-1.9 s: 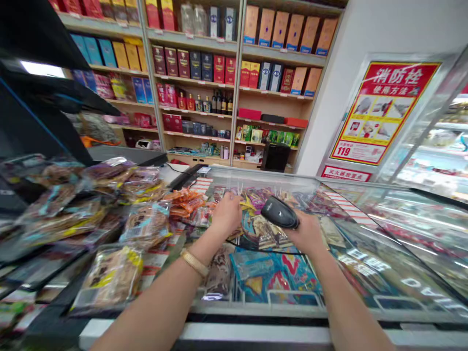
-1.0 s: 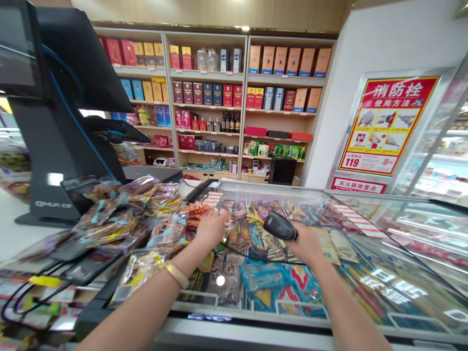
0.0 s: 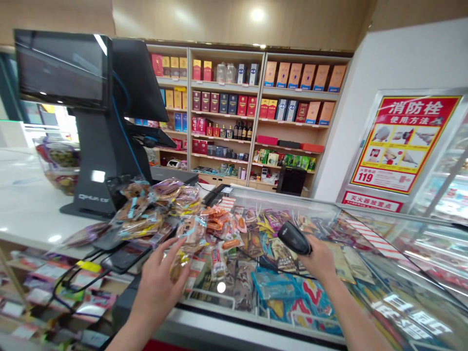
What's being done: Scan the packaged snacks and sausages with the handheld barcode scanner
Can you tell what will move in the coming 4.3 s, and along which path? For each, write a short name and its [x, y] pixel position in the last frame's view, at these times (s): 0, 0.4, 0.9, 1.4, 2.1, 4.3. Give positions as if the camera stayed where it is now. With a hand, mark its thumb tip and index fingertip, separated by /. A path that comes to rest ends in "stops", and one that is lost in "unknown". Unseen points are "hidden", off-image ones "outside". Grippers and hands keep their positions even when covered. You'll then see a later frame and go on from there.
black handheld barcode scanner: [294, 239] [289, 234] [296, 230] [276, 242] [302, 230] [276, 244]
clear pack of pale snacks with yellow label: [179, 265] [170, 271] [192, 248] [246, 212] [264, 233] hidden
clear pack of brown snacks with blue label: [192, 231] [192, 231] [192, 231] [192, 231] [192, 231] [235, 221]
left hand: [186, 261]/[185, 239] [173, 278]/[158, 251] [190, 250]/[187, 245] [246, 214]/[240, 210] [265, 242]/[263, 228] [231, 227]/[224, 219]
right hand: [300, 248]/[297, 241] [295, 244]/[292, 236] [296, 240]/[296, 233] [284, 250]/[281, 244] [299, 238]/[303, 235] [281, 252]/[279, 245]

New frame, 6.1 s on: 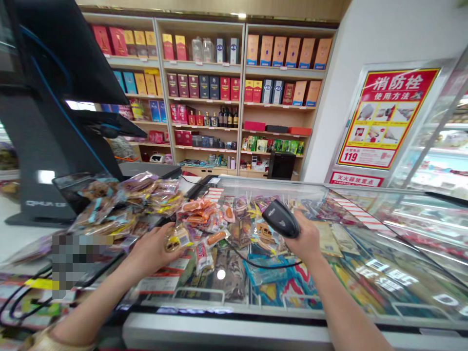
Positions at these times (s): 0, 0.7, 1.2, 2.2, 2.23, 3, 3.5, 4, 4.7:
black handheld barcode scanner: [280, 218] [254, 241] [284, 215] [287, 215] [287, 214] [280, 219] [273, 226] [262, 233] [293, 212]
clear snack pack with yellow edging: [178, 239] [223, 227] [245, 218] [271, 233] [271, 233] [271, 233] [271, 233] hidden hidden
clear snack pack with purple label: hidden hidden hidden [183, 237] [183, 237] [168, 260] [208, 209] [230, 213] [263, 217]
left hand: [183, 247]/[174, 224] [213, 238]/[226, 211] [239, 236]/[241, 205] [185, 232]/[179, 219] [185, 234]/[179, 219] [173, 248]/[157, 249] [210, 220]/[207, 212] [230, 224]/[227, 217] [262, 219]/[251, 210]
right hand: [283, 228]/[284, 223] [264, 249]/[259, 239] [285, 226]/[285, 220] [290, 225]/[292, 222] [290, 225]/[291, 222] [284, 229]/[283, 225] [274, 234]/[275, 226] [268, 242]/[263, 228] [292, 221]/[294, 210]

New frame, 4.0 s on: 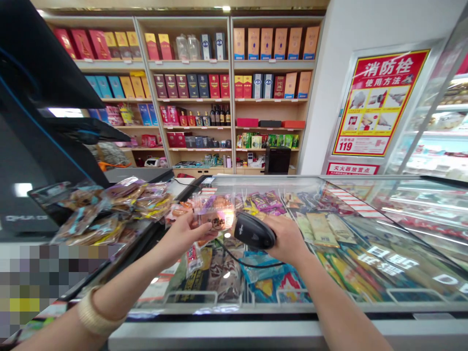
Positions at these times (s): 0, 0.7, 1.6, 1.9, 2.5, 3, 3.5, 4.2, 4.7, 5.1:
black handheld barcode scanner: [253, 231] [284, 207] [279, 211] [281, 211] [256, 203] [258, 208] [252, 219] [265, 205] [262, 206] [261, 207]
clear snack pack with purple label: [214, 214] [254, 214] [257, 210] [257, 210] hidden hidden hidden hidden hidden hidden
small sausage in pink wrapper: [207, 239] [207, 239] [207, 239] [207, 239] [211, 219] [214, 212] [211, 213] [227, 235] stops
small sausage in pink wrapper: hidden hidden hidden hidden [202, 237] [202, 237] [202, 237] [206, 233] [208, 230] [212, 227]
left hand: [217, 225]/[216, 217] [254, 216]/[244, 208] [244, 236]/[243, 206] [193, 290]/[208, 256] [216, 213]/[220, 215] [215, 211]/[220, 209] [216, 217]/[215, 208] [235, 243]/[238, 231] [216, 236]/[215, 227] [220, 233]/[218, 234]
right hand: [260, 239]/[254, 225] [282, 217]/[284, 205] [280, 220]/[281, 212] [280, 220]/[281, 210] [260, 212]/[260, 206] [256, 217]/[261, 211] [255, 227]/[255, 221] [266, 214]/[267, 211] [261, 215]/[263, 209] [258, 217]/[263, 214]

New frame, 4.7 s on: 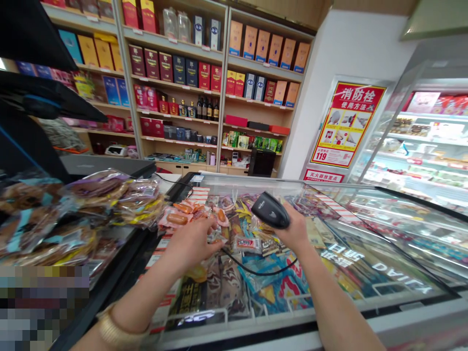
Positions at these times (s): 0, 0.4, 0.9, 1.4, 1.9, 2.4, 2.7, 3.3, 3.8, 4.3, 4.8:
black handheld barcode scanner: [270, 211] [269, 211] [266, 217] [258, 224] [274, 210] [273, 210] [271, 210] [270, 212] [264, 218] [257, 229] [267, 216]
small sausage in pink wrapper: [215, 237] [222, 233] [210, 214] [217, 214] [230, 231] [253, 252] [252, 257] stops
small sausage in pink wrapper: [206, 228] [206, 228] [206, 228] [206, 228] [206, 228] [206, 228] [208, 227] [213, 224] [207, 225] [216, 226] [222, 227]
left hand: [220, 242]/[217, 232] [225, 239]/[222, 240] [220, 218]/[213, 214] [224, 219]/[217, 212] [236, 239]/[234, 226] [247, 260]/[250, 237] [221, 233]/[224, 215] [215, 226]/[219, 230] [213, 213]/[211, 222] [217, 210]/[220, 222] [225, 219]/[223, 225]
right hand: [269, 220]/[271, 214] [266, 221]/[271, 218] [263, 227]/[265, 218] [263, 232]/[259, 224] [273, 218]/[274, 211] [271, 220]/[271, 209] [270, 221]/[274, 218] [266, 222]/[272, 219] [262, 228]/[263, 217] [257, 239]/[257, 235] [266, 227]/[266, 217]

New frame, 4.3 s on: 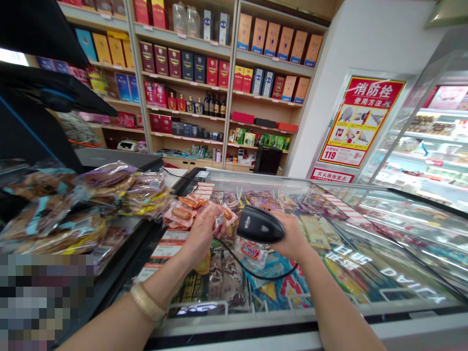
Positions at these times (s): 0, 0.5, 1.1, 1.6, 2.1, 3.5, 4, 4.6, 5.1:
black handheld barcode scanner: [260, 225] [270, 213] [281, 202] [277, 204] [266, 213] [273, 207] [271, 208] [268, 211] [267, 211]
small sausage in pink wrapper: [217, 219] [223, 221] [280, 251] stops
small sausage in pink wrapper: [228, 214] [228, 214] [229, 214] [230, 214] [220, 205] [257, 242] [259, 246] stops
small sausage in pink wrapper: hidden hidden hidden hidden hidden [198, 218] [207, 220] [217, 221] [226, 214]
left hand: [219, 204]/[222, 217] [227, 215]/[226, 220] [242, 223]/[248, 217] [230, 218]/[231, 221] [233, 213]/[226, 210] [243, 247]/[264, 234] [213, 220]/[213, 212] [217, 228]/[217, 222] [222, 222]/[229, 206]
right hand: [260, 235]/[260, 231] [269, 224]/[269, 214] [279, 213]/[282, 207] [274, 214]/[278, 209] [266, 223]/[266, 214] [273, 217]/[277, 218] [270, 219]/[274, 217] [267, 221]/[270, 217] [266, 221]/[271, 219]

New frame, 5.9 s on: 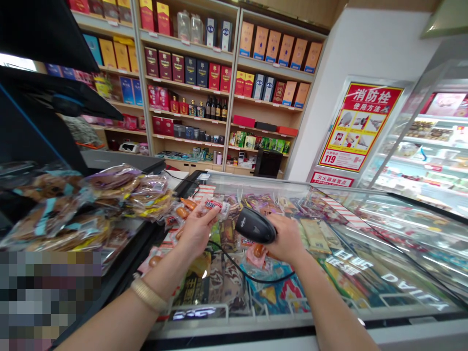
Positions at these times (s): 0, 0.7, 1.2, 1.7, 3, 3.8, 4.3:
black handheld barcode scanner: [255, 226] [274, 209] [275, 210] [271, 212] [265, 219] [258, 224] [263, 218]
small sausage in pink wrapper: [214, 207] [231, 216] [258, 267] [261, 272] stops
small sausage in pink wrapper: [156, 261] [156, 261] [156, 261] [163, 268] [219, 218] [222, 214] [227, 219]
left hand: [222, 208]/[213, 202] [236, 219]/[229, 214] [250, 242]/[252, 232] [150, 271]/[179, 249] [220, 214]/[216, 214] [215, 219]/[220, 211] [223, 224]/[225, 212]
right hand: [261, 234]/[262, 233] [273, 221]/[274, 214] [271, 219]/[276, 216] [271, 222]/[275, 220] [263, 229]/[263, 216] [264, 233]/[264, 230] [266, 228]/[263, 219]

